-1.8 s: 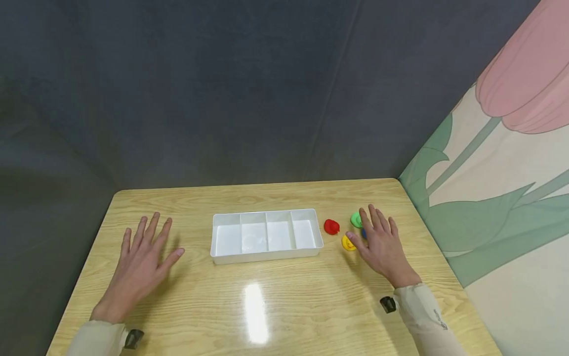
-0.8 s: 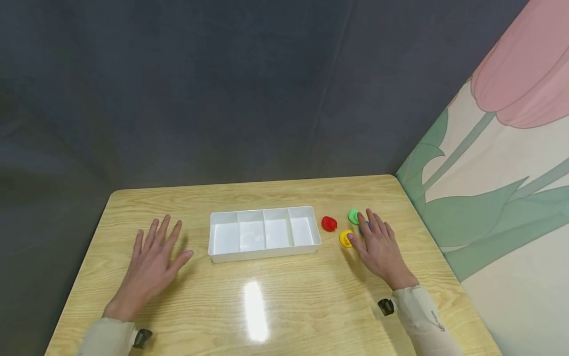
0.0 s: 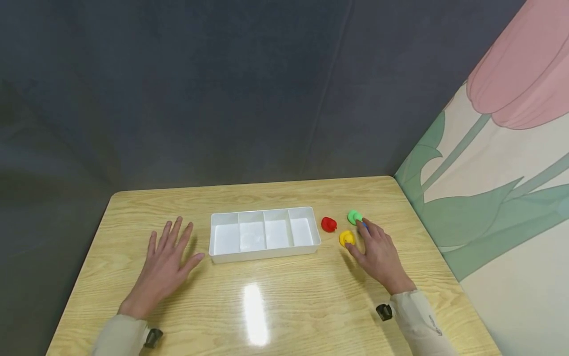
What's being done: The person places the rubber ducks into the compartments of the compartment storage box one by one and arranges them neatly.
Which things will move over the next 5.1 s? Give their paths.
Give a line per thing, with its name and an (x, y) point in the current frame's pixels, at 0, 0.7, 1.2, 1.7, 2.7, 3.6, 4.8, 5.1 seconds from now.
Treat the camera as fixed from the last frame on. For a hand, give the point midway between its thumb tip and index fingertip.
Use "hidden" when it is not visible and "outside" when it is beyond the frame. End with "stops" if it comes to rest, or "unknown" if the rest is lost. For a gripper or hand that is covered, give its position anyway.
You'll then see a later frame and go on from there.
yellow rubber duck: (347, 238) (347, 238) (347, 238) (347, 238) (345, 239) (346, 237) (340, 215) (331, 209)
right hand: (358, 233) (355, 239) (353, 243) (355, 241) (352, 240) (352, 238) (346, 218) (337, 212)

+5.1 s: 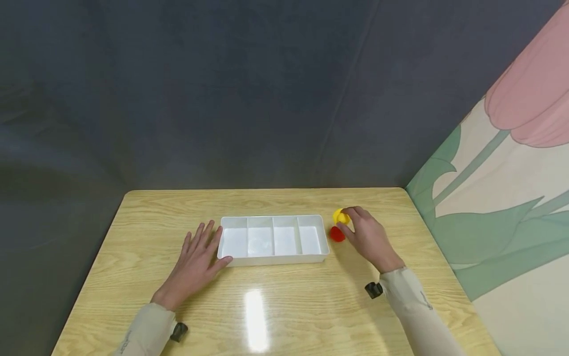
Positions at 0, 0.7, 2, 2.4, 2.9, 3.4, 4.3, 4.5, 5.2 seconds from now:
yellow rubber duck: (340, 218) (317, 213) (265, 221) (254, 227) (239, 229) (233, 232) (229, 237) (228, 238) (230, 249)
right hand: (347, 221) (322, 215) (270, 225) (258, 230) (244, 231) (238, 235) (235, 240) stops

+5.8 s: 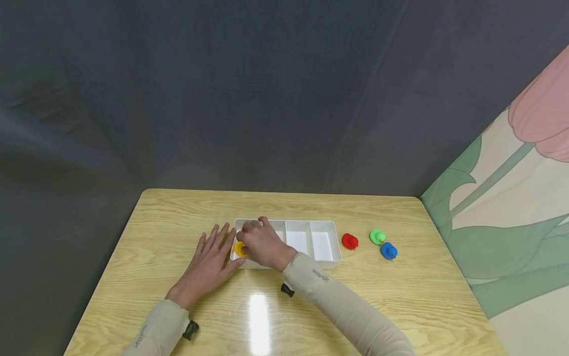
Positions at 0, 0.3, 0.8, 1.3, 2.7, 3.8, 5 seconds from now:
right hand: (247, 246) (247, 249) (248, 246) (251, 241) (300, 221) (348, 221) (356, 240)

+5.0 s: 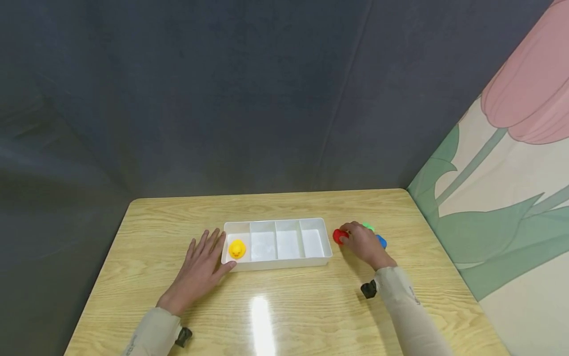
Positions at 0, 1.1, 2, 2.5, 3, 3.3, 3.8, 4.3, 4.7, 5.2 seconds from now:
red rubber duck: (340, 236) (336, 235) (337, 235) (337, 236) (337, 236) (338, 234) (342, 230) (342, 221) (334, 212) (318, 209)
right hand: (347, 235) (343, 235) (341, 235) (343, 234) (342, 236) (343, 235) (348, 229) (348, 220) (340, 212) (324, 209)

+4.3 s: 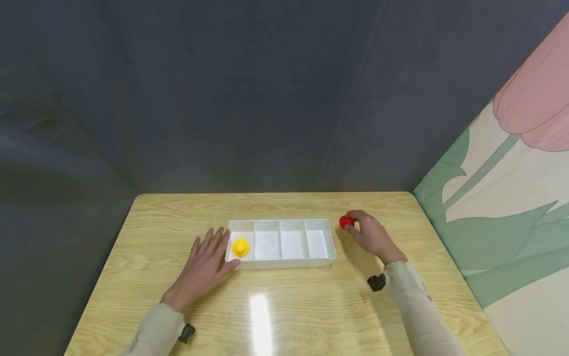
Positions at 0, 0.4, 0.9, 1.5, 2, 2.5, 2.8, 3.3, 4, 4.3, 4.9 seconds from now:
red rubber duck: (347, 222) (340, 213) (323, 210) (306, 212) (296, 215) (288, 216) (282, 220) (275, 227) (267, 233) (265, 234) (263, 237)
right hand: (353, 222) (346, 214) (329, 210) (311, 213) (301, 215) (293, 216) (287, 220) (279, 229) (271, 235) (269, 237) (268, 240)

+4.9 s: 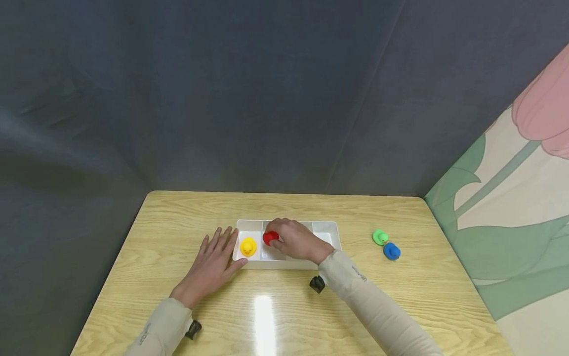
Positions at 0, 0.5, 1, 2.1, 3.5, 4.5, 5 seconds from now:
right hand: (275, 240) (275, 241) (274, 239) (282, 243) (279, 242) (312, 228) (334, 228)

